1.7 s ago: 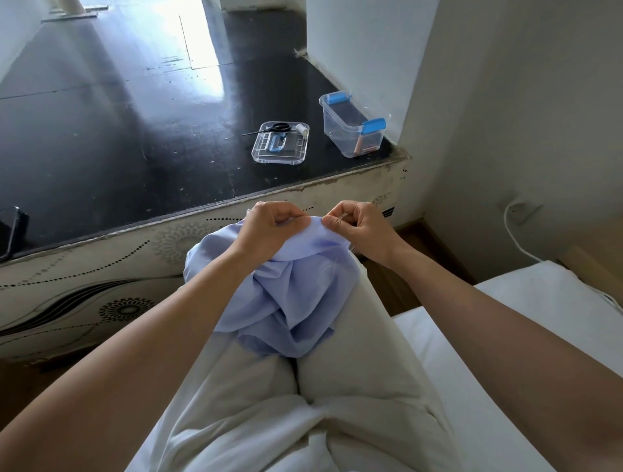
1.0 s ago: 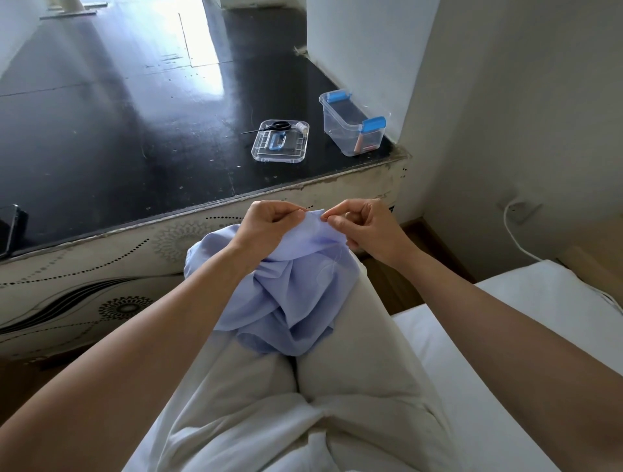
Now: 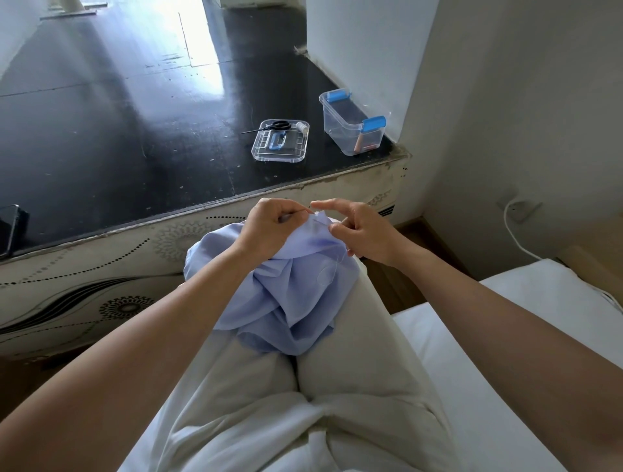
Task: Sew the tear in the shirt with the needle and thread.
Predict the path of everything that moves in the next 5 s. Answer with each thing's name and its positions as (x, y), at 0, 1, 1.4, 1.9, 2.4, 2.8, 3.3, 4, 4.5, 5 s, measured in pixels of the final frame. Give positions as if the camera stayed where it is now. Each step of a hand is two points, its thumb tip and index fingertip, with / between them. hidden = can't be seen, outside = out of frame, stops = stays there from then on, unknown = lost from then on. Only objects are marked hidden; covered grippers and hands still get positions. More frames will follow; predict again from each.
sewing needle with white thread: (323, 216) (324, 220) (321, 219) (315, 217) (315, 217) (311, 216) (312, 206) (306, 205) (296, 243) (308, 204)
left hand: (300, 215)/(309, 217) (304, 216)/(312, 225) (307, 221)/(312, 226) (312, 221)/(316, 227) (310, 224)/(315, 228) (315, 212)/(312, 219) (298, 206)/(301, 216) (294, 200)/(290, 207) (296, 200)/(291, 212) (303, 196)/(296, 210)
right hand: (325, 223)/(312, 201) (326, 223)/(320, 226) (326, 221)/(318, 227) (317, 218)/(316, 217) (321, 217)/(316, 210) (310, 211)/(313, 207) (312, 213)/(309, 217) (304, 210)/(310, 210) (295, 246)/(298, 249) (303, 208)/(312, 214)

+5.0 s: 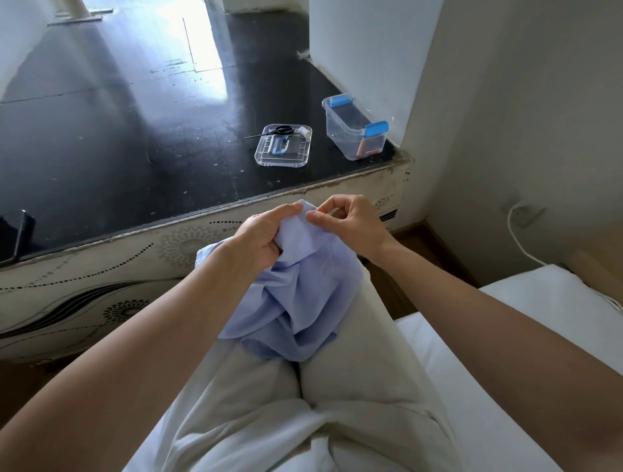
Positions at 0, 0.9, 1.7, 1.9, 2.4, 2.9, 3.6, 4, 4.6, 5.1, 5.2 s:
sewing needle with white thread: (311, 211) (311, 244) (315, 211) (314, 213) (315, 224) (317, 222) (328, 230) (325, 229) (352, 218) (319, 219) (317, 217)
left hand: (306, 203)/(299, 216) (301, 207)/(300, 213) (310, 204)/(305, 217) (309, 206)/(306, 219) (302, 213)/(302, 223) (307, 215)/(307, 227) (312, 219)/(310, 218) (315, 221)/(313, 219) (312, 217)/(309, 217) stops
right hand: (306, 215)/(315, 220) (309, 246)/(319, 250) (311, 213)/(317, 215) (311, 213)/(316, 217) (315, 230)/(319, 237) (317, 231)/(319, 236) (330, 237)/(328, 237) (327, 233)/(325, 234) (355, 215)/(350, 219) (317, 220)/(323, 215) (316, 217)/(322, 216)

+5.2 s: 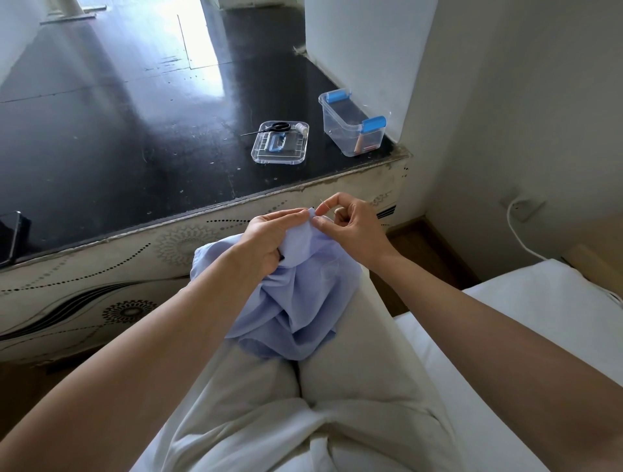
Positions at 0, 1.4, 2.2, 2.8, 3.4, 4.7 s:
sewing needle with white thread: (313, 215) (321, 221) (316, 258) (336, 214) (342, 214) (349, 210)
left hand: (309, 212)/(308, 217) (308, 217)/(309, 223) (304, 208)/(300, 220) (306, 211)/(305, 214) (310, 219)/(314, 217) (268, 217)/(272, 221)
right hand: (312, 215)/(319, 214) (320, 220)/(323, 219) (315, 260)/(320, 264) (319, 220)/(325, 227) (339, 202)/(325, 192) (341, 209)/(343, 217)

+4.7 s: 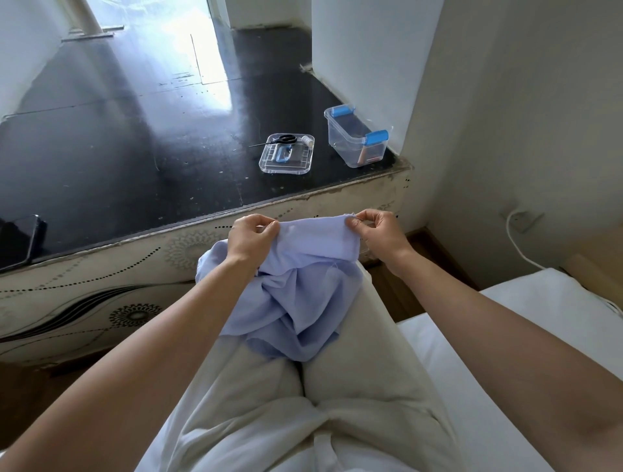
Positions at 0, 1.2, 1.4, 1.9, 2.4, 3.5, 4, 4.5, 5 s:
sewing needle with white thread: (352, 216) (310, 223) (308, 223) (320, 228) (333, 223) (349, 233) (351, 225) (356, 229) (366, 227)
left hand: (276, 222)/(280, 226) (298, 218)/(300, 223) (299, 221)/(296, 228) (285, 225)/(281, 225) (295, 218)/(298, 220) (278, 220)/(272, 204) (327, 241)/(333, 229) (294, 216)/(307, 222) (270, 211)/(285, 216)
right hand: (345, 215)/(346, 223) (298, 223)/(314, 223) (308, 222)/(312, 225) (321, 224)/(322, 234) (333, 220)/(334, 229) (349, 228)/(349, 236) (351, 222)/(351, 232) (359, 226)/(358, 235) (370, 225)/(376, 235)

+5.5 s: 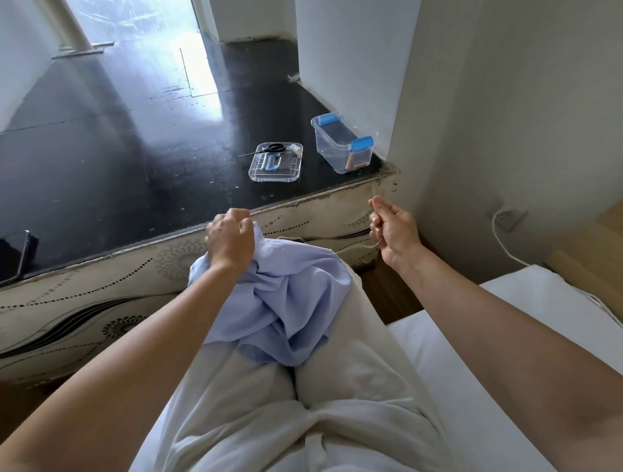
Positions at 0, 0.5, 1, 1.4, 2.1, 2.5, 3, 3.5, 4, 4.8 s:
sewing needle with white thread: (372, 202) (307, 214) (290, 228) (301, 215) (306, 217) (311, 215) (320, 215) (309, 221) (310, 223) (310, 236)
left hand: (244, 219)/(247, 217) (260, 243)/(263, 242) (262, 245)/(257, 232) (278, 222)/(269, 233) (281, 222)/(286, 218) (291, 221)/(290, 226) (292, 223)/(297, 220) (294, 221)/(296, 218) (293, 220)/(297, 218) (291, 231)/(295, 233)
right hand: (373, 199)/(367, 207) (307, 227)/(303, 228) (283, 237)/(289, 238) (294, 219)/(299, 218) (297, 220)/(303, 223) (300, 220)/(304, 218) (323, 215)/(315, 214) (319, 217)/(308, 218) (318, 219)/(307, 219) (313, 236)/(305, 233)

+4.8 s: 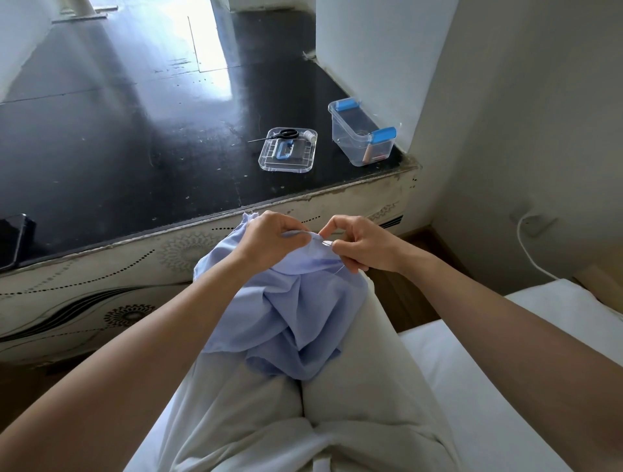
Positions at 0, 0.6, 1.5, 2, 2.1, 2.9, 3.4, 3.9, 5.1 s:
sewing needle with white thread: (326, 242) (326, 244) (320, 235) (321, 230) (320, 230) (367, 180) (385, 219) (325, 207) (312, 244)
left hand: (305, 234)/(310, 237) (305, 242)/(312, 246) (313, 239)/(317, 242) (315, 231)/(316, 238) (316, 232)/(317, 239) (301, 220)/(298, 233) (295, 209)/(297, 215) (314, 215)/(312, 218) (307, 214)/(307, 220)
right hand: (330, 243)/(321, 238) (333, 239)/(322, 243) (321, 235)/(322, 241) (325, 230)/(324, 229) (325, 231)/(323, 231) (350, 190)/(349, 192) (384, 219)/(384, 219) (307, 215)/(316, 219) (307, 247)/(311, 250)

